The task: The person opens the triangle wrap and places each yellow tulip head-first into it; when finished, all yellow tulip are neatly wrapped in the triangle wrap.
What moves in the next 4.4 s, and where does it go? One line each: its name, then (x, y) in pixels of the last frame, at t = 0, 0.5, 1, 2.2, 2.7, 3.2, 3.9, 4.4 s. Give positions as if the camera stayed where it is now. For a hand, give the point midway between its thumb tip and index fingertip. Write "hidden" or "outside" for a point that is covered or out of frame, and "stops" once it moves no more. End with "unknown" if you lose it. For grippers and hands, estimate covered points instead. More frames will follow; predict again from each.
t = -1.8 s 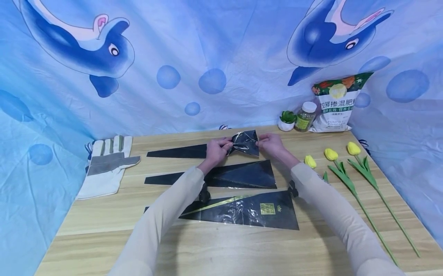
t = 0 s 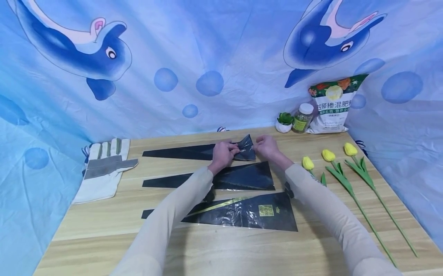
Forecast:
right hand: (251, 144) (252, 144) (252, 134) (247, 137) (246, 139) (246, 139) (266, 130) (327, 176)

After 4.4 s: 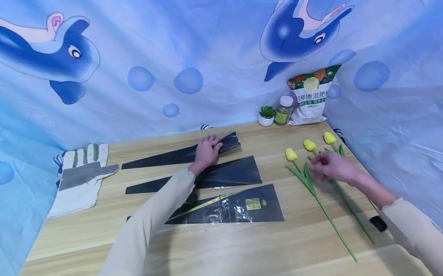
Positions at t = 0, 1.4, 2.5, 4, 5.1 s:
yellow tulip with green stem: (314, 194) (317, 196) (312, 162) (288, 116) (269, 127)
right hand: (309, 166) (312, 190) (311, 150) (292, 109) (278, 119)

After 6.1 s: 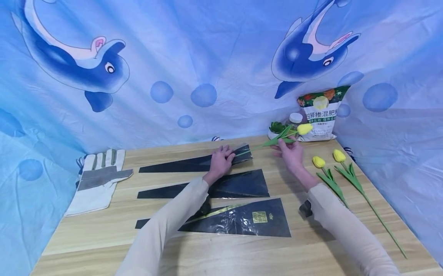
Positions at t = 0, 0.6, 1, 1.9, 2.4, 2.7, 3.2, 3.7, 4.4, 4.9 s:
yellow tulip with green stem: (264, 145) (254, 148) (251, 149) (248, 150) (240, 153) (240, 154) (236, 153) (234, 154) (233, 155) (231, 158)
right hand: (278, 137) (267, 141) (263, 142) (268, 145) (260, 147) (261, 150) (253, 149) (256, 150) (255, 153) (269, 150)

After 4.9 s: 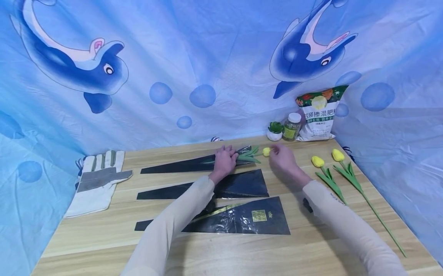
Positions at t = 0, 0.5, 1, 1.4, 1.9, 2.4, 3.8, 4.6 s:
yellow tulip with green stem: (230, 159) (231, 159) (226, 159) (223, 159) (221, 159) (218, 160) (210, 159) (209, 157)
right hand: (268, 150) (270, 149) (263, 151) (259, 151) (258, 151) (255, 152) (245, 151) (256, 150)

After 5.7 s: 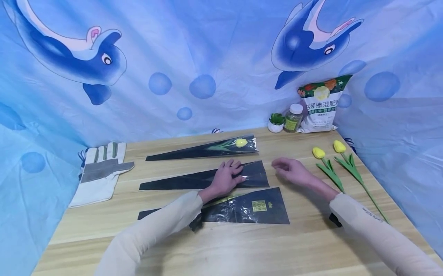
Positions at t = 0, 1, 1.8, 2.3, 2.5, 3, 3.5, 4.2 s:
left hand: (240, 174) (239, 174) (237, 169) (240, 170) (239, 168) (240, 166) stops
right hand: (271, 168) (262, 167) (265, 165) (255, 158) (255, 156) (253, 156) (252, 155) (258, 153)

